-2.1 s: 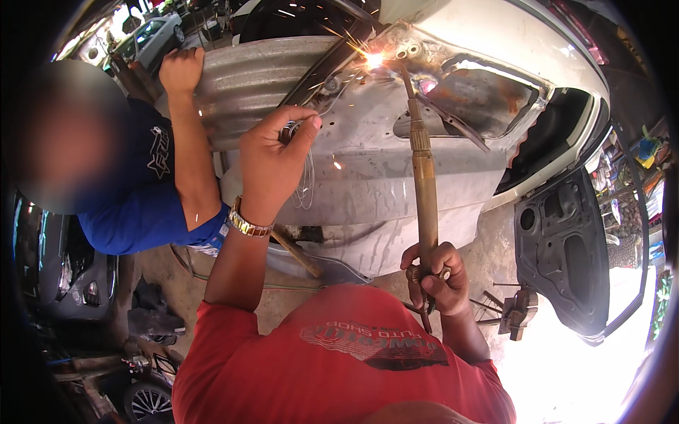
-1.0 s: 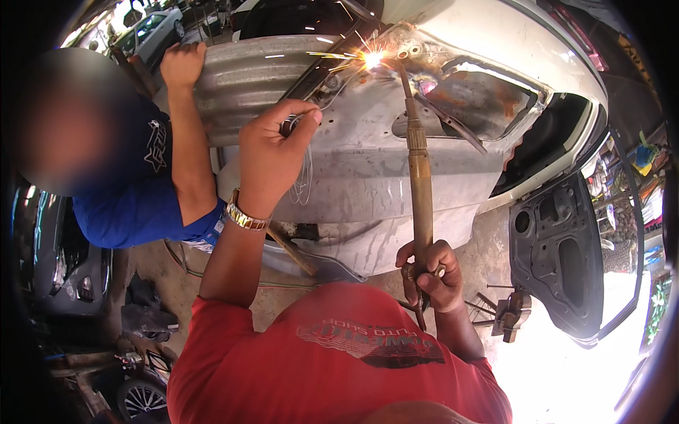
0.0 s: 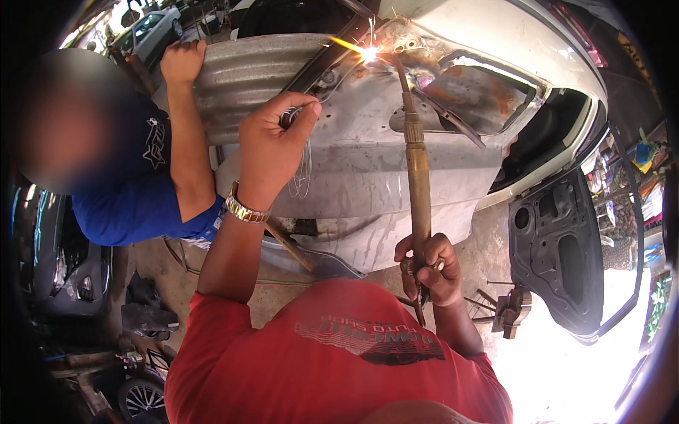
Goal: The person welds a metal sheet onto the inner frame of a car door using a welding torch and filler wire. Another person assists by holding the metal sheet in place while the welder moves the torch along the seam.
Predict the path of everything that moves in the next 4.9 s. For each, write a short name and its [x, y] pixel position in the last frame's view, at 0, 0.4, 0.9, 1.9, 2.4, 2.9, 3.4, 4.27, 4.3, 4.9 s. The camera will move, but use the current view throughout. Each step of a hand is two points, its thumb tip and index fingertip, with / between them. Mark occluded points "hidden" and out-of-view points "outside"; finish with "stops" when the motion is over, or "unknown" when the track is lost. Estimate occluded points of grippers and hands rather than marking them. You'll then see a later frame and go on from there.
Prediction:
brass welding torch: [418, 170] [418, 170] [418, 169] [418, 169] [459, 189] [410, 212] [434, 208] [426, 157] [425, 156] [418, 151]
coiled filler wire: [297, 124] [298, 124] [299, 122] [300, 119] [286, 119] [246, 140] [270, 166] [311, 125] stops
left hand: [318, 109]/[314, 103] [319, 108]/[315, 103] [321, 106]/[316, 101] [322, 102]/[318, 98] [299, 107]/[294, 104] [248, 124]/[242, 129] [263, 114]/[252, 121] [332, 112]/[325, 107] stops
right hand: [422, 271]/[429, 259] [421, 270]/[429, 258] [423, 269]/[430, 260] [422, 272]/[430, 258] [477, 294]/[481, 284] [468, 270]/[472, 264] [470, 262]/[468, 258] [447, 258]/[452, 248] [446, 259]/[451, 248] [433, 251]/[439, 239]

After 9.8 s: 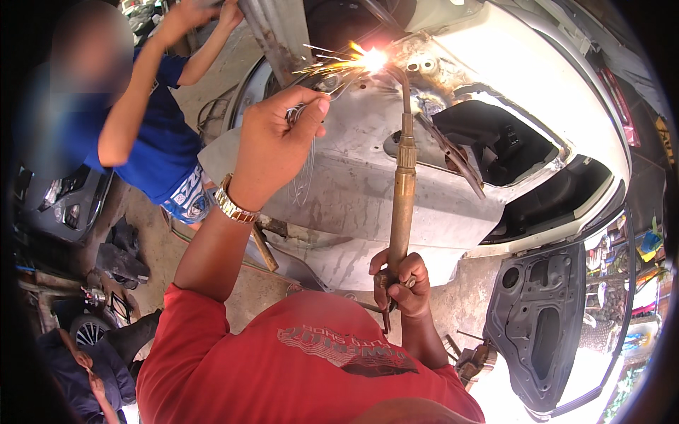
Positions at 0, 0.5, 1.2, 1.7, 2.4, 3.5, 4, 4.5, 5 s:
coiled filler wire: [298, 119] [299, 119] [302, 119] [302, 114] [304, 114] [305, 112] stops
left hand: [327, 105]/[329, 103] [328, 103]/[327, 105] [330, 104]/[331, 102] [330, 100]/[330, 103] [331, 99]/[332, 99] [334, 97]/[331, 100] stops

